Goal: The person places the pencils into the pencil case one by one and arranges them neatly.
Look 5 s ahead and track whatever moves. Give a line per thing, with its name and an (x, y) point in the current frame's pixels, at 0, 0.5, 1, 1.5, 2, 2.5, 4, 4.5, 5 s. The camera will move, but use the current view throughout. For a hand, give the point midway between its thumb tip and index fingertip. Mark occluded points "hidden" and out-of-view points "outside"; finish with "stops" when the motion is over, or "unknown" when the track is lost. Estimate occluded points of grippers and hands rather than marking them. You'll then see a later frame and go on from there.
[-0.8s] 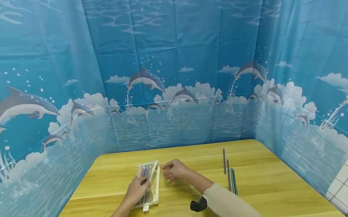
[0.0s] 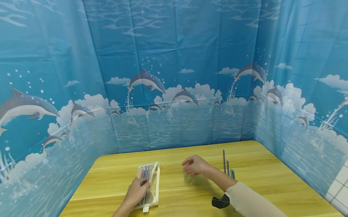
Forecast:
dark blue pencil: (234, 175) (234, 175) (234, 175) (234, 175) (234, 175) (240, 195) (253, 192) (247, 186) (232, 180)
right hand: (188, 168) (199, 166) (213, 166) (226, 168) (237, 172) (240, 176) (242, 173) (239, 167) (230, 164)

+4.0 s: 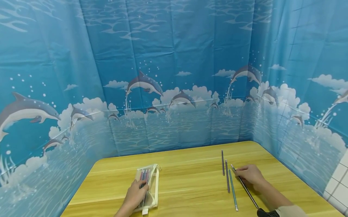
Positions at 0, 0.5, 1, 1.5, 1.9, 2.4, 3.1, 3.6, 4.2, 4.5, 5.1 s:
dark blue pencil: (245, 187) (239, 182) (223, 174) (209, 170) (198, 172) (186, 175) (164, 183) (159, 183) (153, 186) (151, 185) hidden
right hand: (240, 173) (237, 167) (228, 164) (218, 162) (207, 163) (194, 165) (169, 169) (164, 170) (159, 175) stops

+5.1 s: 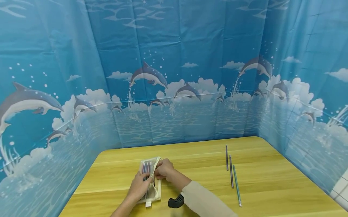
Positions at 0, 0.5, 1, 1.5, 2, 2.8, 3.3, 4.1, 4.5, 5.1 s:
teal pencil: (237, 185) (237, 185) (237, 185) (237, 185) (237, 185) (237, 185) (237, 185) (237, 185) (235, 188) (247, 188)
right hand: (160, 171) (160, 171) (163, 170) (171, 168) (182, 168) (204, 166) (222, 163) (239, 171) (239, 172) (246, 172)

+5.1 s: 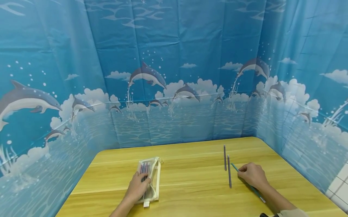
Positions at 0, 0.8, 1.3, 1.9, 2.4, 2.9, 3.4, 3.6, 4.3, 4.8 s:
teal pencil: (249, 184) (243, 174) (232, 166) (219, 159) (208, 160) (198, 161) (193, 162) (190, 163) (177, 168) (171, 170)
right hand: (244, 172) (240, 164) (231, 160) (219, 153) (209, 153) (202, 153) (195, 154) (193, 154) (179, 159) (173, 161)

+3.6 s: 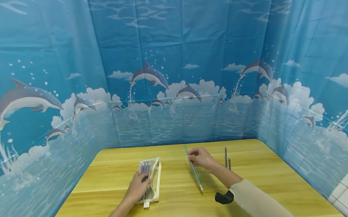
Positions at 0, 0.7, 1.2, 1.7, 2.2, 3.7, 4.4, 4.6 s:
teal pencil: (194, 168) (178, 173) (171, 175) (167, 176) (162, 179) hidden hidden hidden
right hand: (194, 156) (180, 160) (174, 162) (171, 163) (166, 167) (157, 172) (160, 169) (162, 168)

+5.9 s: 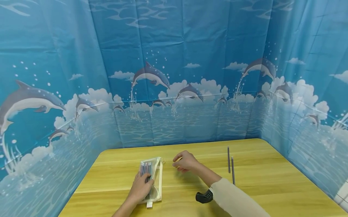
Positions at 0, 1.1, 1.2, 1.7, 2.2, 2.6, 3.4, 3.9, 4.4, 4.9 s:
dark purple pencil: (233, 172) (233, 172) (233, 172) (233, 172) (233, 172) (233, 172) (233, 172) (233, 172) (230, 179) (233, 178)
right hand: (177, 163) (191, 162) (192, 162) (197, 163) (204, 162) (210, 162) (223, 163) (232, 166) (239, 170) (241, 170)

